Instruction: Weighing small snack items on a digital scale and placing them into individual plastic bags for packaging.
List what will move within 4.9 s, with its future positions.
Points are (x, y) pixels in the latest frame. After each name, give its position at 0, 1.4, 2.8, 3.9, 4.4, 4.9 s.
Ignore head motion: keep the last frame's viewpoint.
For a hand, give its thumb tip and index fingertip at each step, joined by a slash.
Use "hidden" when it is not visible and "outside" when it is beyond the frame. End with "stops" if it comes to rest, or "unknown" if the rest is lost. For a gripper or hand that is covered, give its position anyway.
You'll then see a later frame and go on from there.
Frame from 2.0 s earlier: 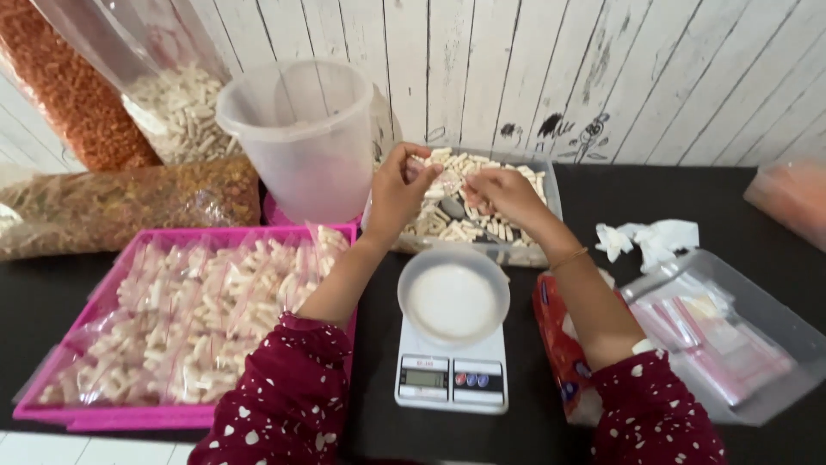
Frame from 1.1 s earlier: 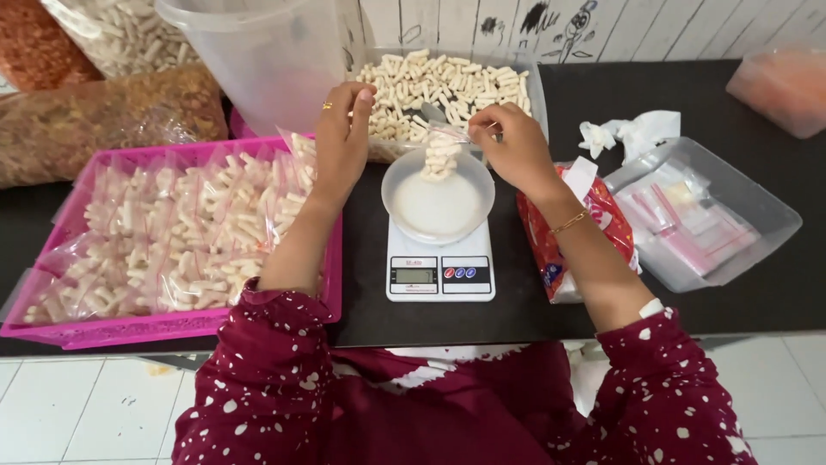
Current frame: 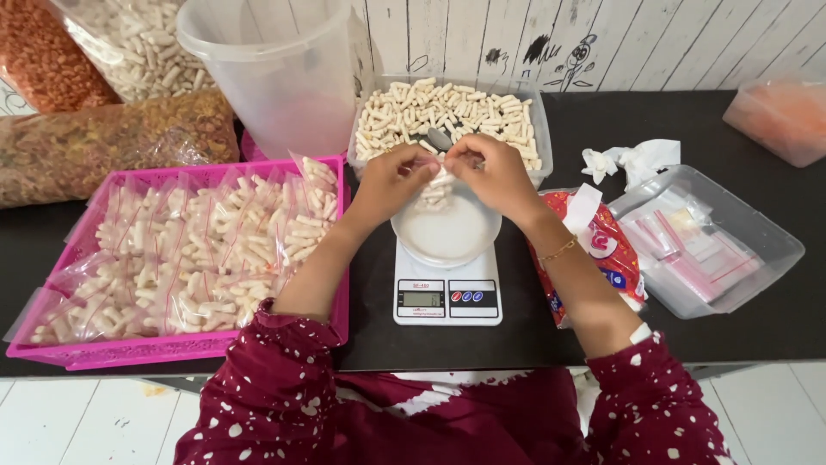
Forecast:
small clear zip bag of snack sticks: hidden hidden (669, 165) (455, 89) (454, 97) (454, 96)
left hand: (440, 172)/(439, 160) (243, 191)/(247, 188) (658, 174)/(672, 149) (433, 95)/(440, 73) (461, 102)/(456, 101) (454, 101)/(453, 91)
right hand: (445, 166)/(448, 158) (529, 243)/(521, 238) (700, 162)/(679, 151) (473, 97)/(471, 96) (453, 110)/(457, 109) (450, 112)/(456, 103)

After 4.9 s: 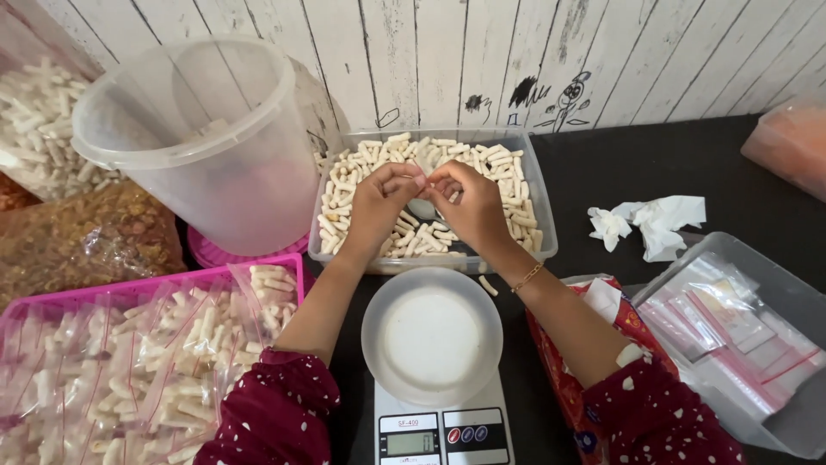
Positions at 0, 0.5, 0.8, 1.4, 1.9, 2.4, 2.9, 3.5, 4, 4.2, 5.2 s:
small clear zip bag of snack sticks: (426, 174) (423, 184) (424, 181) (425, 180) (427, 178) (421, 177) (427, 184) (433, 178) (430, 205) (421, 202) (359, 169)
left hand: (425, 181)/(423, 168) (428, 186)/(426, 176) (428, 185)/(429, 172) (426, 188)/(424, 177) (424, 193)/(424, 182) (419, 187)/(419, 191) (424, 193)/(417, 199) (438, 204)/(431, 202) (434, 204)/(428, 183) (429, 202)/(422, 182) (400, 166)/(364, 167)
right hand: (423, 192)/(428, 181) (421, 198)/(425, 185) (423, 197)/(425, 185) (427, 187)/(424, 188) (429, 194)/(436, 177) (434, 191)/(427, 190) (428, 194)/(422, 191) (439, 196)/(428, 154) (425, 217)/(407, 197) (413, 212)/(412, 196) (467, 229)/(477, 230)

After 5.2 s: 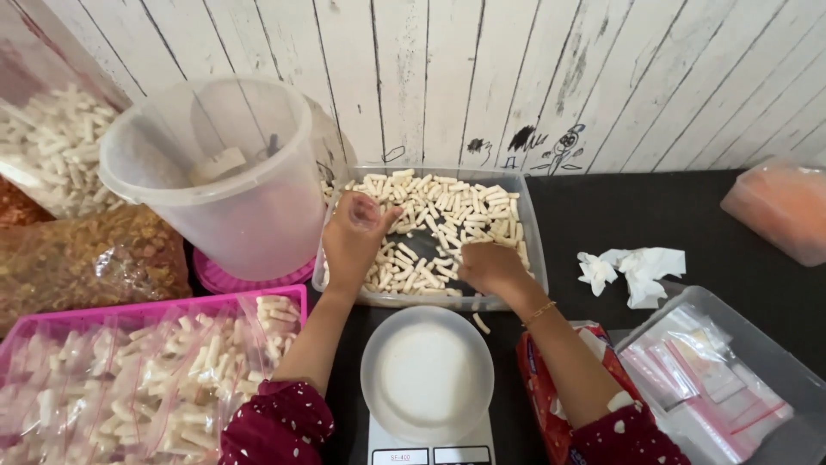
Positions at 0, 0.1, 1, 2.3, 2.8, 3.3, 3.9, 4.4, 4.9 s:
small clear zip bag of snack sticks: (365, 213) (355, 212) (362, 210) (385, 223) (395, 225) (398, 231) (389, 225) (384, 223) (406, 236)
metal spoon: hidden hidden (462, 173) (474, 228) (436, 213) (424, 227) (475, 231) (461, 236) (448, 213)
left hand: (405, 213)/(370, 211) (392, 206)/(361, 206) (399, 210)/(366, 207) (401, 238)/(386, 229) (421, 239)/(398, 225) (429, 240)/(408, 226) (415, 235)/(395, 224) (404, 234)/(390, 220) (424, 252)/(411, 231)
right hand: (463, 270)/(472, 270) (465, 247)/(471, 248) (485, 184)/(474, 174) (487, 208)/(480, 219) (457, 201)/(453, 208) (434, 219)/(428, 224) (480, 205)/(477, 219) (477, 211)/(468, 224) (465, 187)/(462, 199)

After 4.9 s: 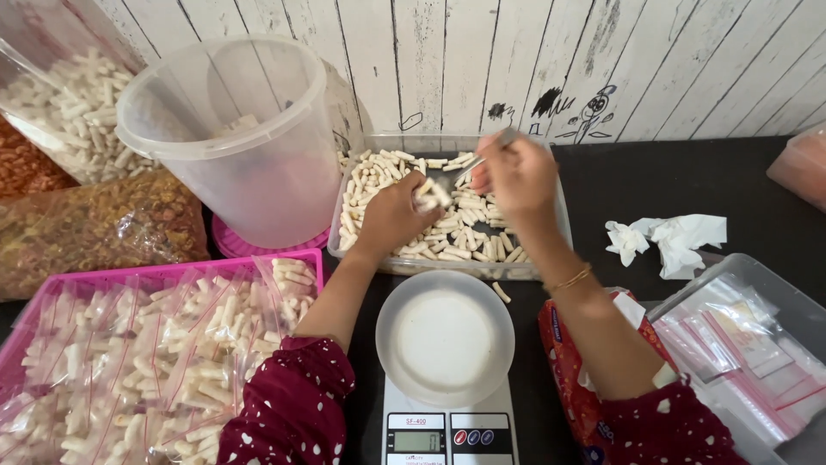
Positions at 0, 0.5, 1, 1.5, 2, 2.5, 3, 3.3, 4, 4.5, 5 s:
small clear zip bag of snack sticks: (423, 200) (418, 200) (402, 188) (402, 186) (404, 187) (410, 192) (416, 194) (397, 184) (400, 187) (413, 193) (417, 207)
metal spoon: (467, 168) (439, 181) (488, 192) (475, 205) (476, 162) (454, 161) (444, 177) (488, 160) (482, 205) (468, 159) (463, 153)
left hand: (442, 216)/(429, 196) (450, 210)/(433, 191) (429, 193)/(408, 183) (427, 194)/(408, 181) (424, 198)/(408, 188) (444, 198)/(421, 184) (455, 208)/(434, 189) (430, 188)/(409, 180) (431, 189)/(408, 182) (445, 202)/(423, 188) (423, 187)/(428, 185)
right hand: (485, 140)/(482, 154) (445, 169)/(443, 178) (500, 165)/(496, 180) (491, 188)/(479, 198) (529, 139)/(512, 147) (478, 145)/(468, 154) (454, 158)/(451, 171) (514, 138)/(505, 151) (507, 184)/(496, 195) (507, 135)/(496, 140) (498, 132)/(483, 146)

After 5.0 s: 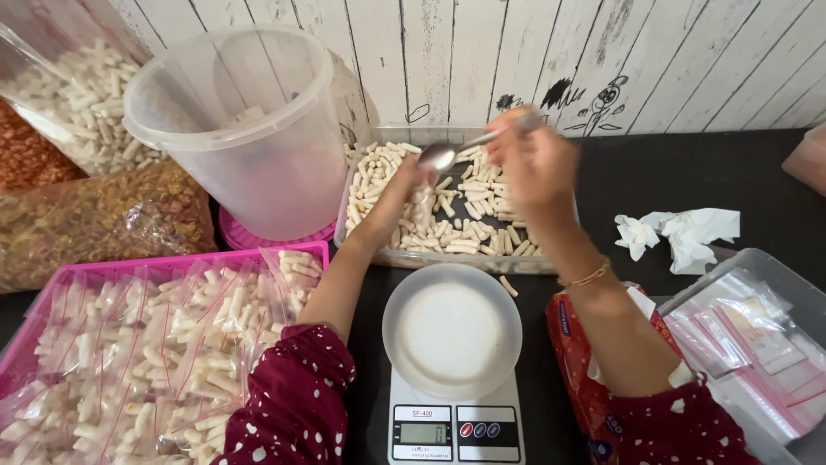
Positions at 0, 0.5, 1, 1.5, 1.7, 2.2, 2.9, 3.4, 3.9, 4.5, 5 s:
small clear zip bag of snack sticks: (422, 199) (426, 191) (437, 190) (449, 286) (454, 288) (453, 300) (443, 305) (434, 293) (437, 300) (440, 312) (443, 325)
metal spoon: (470, 143) (465, 218) stops
left hand: (429, 178)/(434, 176) (424, 172)/(420, 170) (426, 157)/(420, 160) (365, 229)/(394, 234) (364, 242)/(379, 244) (374, 267)/(385, 262) (438, 293)/(438, 280) (427, 287)/(426, 271) (430, 289)/(426, 273) (432, 299)/(434, 285) (437, 313)/(441, 301)
right hand: (506, 120)/(491, 135) (514, 192)/(505, 195) (449, 178)/(456, 162) (454, 266)/(457, 262) (468, 270)/(469, 262) (492, 284)/(487, 268) (468, 374)/(470, 370) (465, 430)/(465, 434) (463, 442)/(467, 450) (487, 328)/(481, 308) (464, 303)/(468, 304)

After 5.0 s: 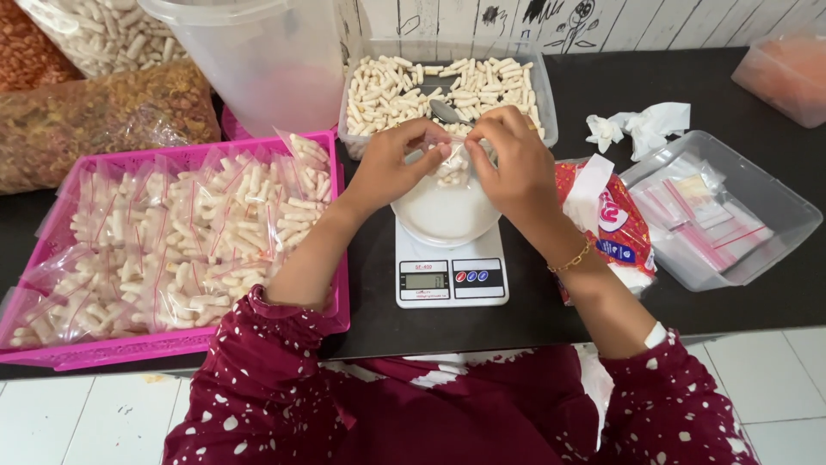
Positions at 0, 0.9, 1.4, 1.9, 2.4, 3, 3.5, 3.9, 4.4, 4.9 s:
small clear zip bag of snack sticks: (452, 163) (457, 153) (454, 157) (453, 158) (452, 162) (280, 242) hidden hidden hidden hidden
left hand: (447, 152)/(451, 142) (416, 108)/(420, 96) (441, 150)/(444, 122) (448, 142)/(448, 137) (458, 151)/(456, 128) (300, 229)/(278, 212) (566, 175)/(566, 159) (660, 218)/(643, 207) (656, 216)/(644, 213) (686, 184)/(709, 120)
right hand: (469, 142)/(472, 144) (494, 140)/(496, 127) (472, 142)/(473, 141) (460, 139)/(460, 141) (462, 141)/(463, 130) (553, 210)/(546, 193) (720, 178)/(727, 169) (696, 231)/(722, 215) (752, 207)/(734, 200) (766, 169)/(751, 166)

